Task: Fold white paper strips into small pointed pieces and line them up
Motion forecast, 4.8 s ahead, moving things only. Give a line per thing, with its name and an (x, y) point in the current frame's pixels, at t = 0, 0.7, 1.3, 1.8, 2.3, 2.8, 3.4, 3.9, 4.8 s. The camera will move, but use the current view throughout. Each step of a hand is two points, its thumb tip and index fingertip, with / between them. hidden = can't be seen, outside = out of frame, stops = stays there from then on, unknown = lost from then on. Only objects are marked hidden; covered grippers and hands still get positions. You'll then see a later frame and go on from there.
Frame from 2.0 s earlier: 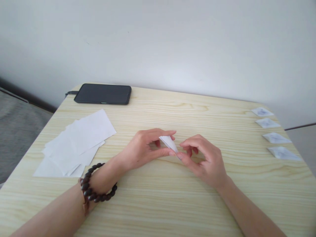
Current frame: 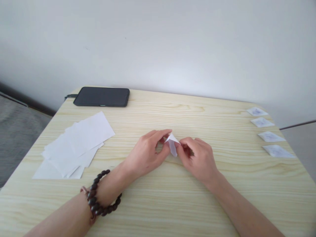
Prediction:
folded white paper piece: (172, 143) (175, 130) (175, 130) (176, 130) (175, 125) (176, 127) stops
left hand: (167, 143)/(172, 132) (171, 129)/(173, 128) (174, 132)/(178, 125) (174, 132)/(182, 121) (175, 125)/(177, 119) (177, 128)/(178, 120) (177, 127)/(175, 119) (177, 125)/(176, 118) (178, 124)/(176, 121)
right hand: (178, 144)/(179, 150) (177, 128)/(177, 127) (184, 130)/(180, 124) (187, 130)/(178, 126) (183, 133)/(178, 127) (183, 127)/(184, 126) (181, 128)/(182, 124) (183, 131)/(183, 122) (182, 134)/(184, 122)

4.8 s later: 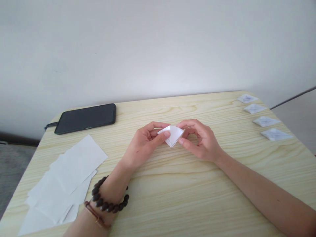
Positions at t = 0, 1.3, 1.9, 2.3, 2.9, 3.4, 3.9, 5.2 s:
folded white paper piece: (172, 135) (175, 136) (174, 135) (177, 139) (178, 141) (175, 138) (173, 135) (173, 136)
left hand: (172, 133)/(171, 128) (174, 136)/(171, 129) (172, 135)/(172, 129) (175, 137)/(175, 133) (175, 139)/(176, 135) (174, 137)/(173, 131) (174, 135)/(168, 133) (173, 134)/(170, 129)
right hand: (180, 141)/(178, 129) (183, 134)/(179, 130) (184, 138)/(178, 129) (181, 136)/(179, 133) (184, 135)/(182, 137) (180, 135)/(181, 132) (177, 137)/(179, 132) (183, 135)/(176, 131)

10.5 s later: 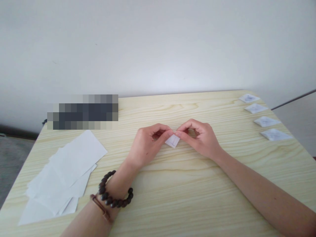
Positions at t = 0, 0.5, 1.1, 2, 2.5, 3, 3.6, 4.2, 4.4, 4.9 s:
left hand: (173, 133)/(173, 135) (172, 143)/(172, 137) (172, 141)/(169, 141) (173, 144)/(173, 141) (172, 144)/(172, 140) (170, 142)/(171, 138) (169, 141)/(171, 138) (169, 139)/(170, 139) (168, 137)/(170, 136) (167, 137)/(167, 138)
right hand: (176, 134)/(178, 135) (177, 132)/(179, 133) (177, 135)/(173, 136) (178, 140)/(175, 137) (180, 138)/(176, 138) (180, 139)/(176, 141) (179, 140)/(175, 141) (178, 137)/(175, 137) stops

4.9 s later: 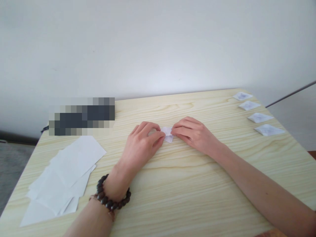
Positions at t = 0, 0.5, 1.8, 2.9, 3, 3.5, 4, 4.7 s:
left hand: (163, 136)/(164, 137) (163, 135)/(164, 134) (163, 133)/(160, 134) (163, 134)/(165, 131) (164, 134)/(165, 130) (163, 133)/(161, 127) (166, 131)/(163, 127) (168, 135)/(166, 129)
right hand: (175, 134)/(171, 136) (174, 134)/(171, 135) (169, 129)/(174, 133) (172, 130)/(177, 130) (172, 130)/(177, 130) (170, 132)/(173, 129) (171, 131)/(172, 133) (173, 132)/(175, 140)

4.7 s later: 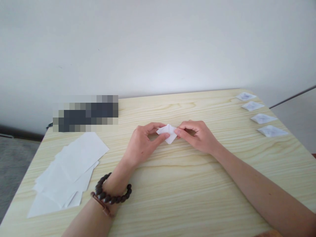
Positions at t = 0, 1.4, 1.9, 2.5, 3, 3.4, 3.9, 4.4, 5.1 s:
left hand: (170, 134)/(168, 127) (171, 136)/(169, 136) (169, 136)/(165, 129) (162, 133)/(168, 132) (164, 136)/(167, 133) (164, 136)/(166, 133) (165, 136)/(166, 134) (163, 132)/(163, 134) (163, 133)/(160, 136)
right hand: (175, 131)/(176, 139) (176, 132)/(178, 132) (174, 134)/(176, 137) (178, 133)/(176, 134) (177, 135)/(172, 135) (176, 135)/(170, 135) (174, 133)/(173, 135) (174, 130)/(175, 133) (172, 131)/(177, 134)

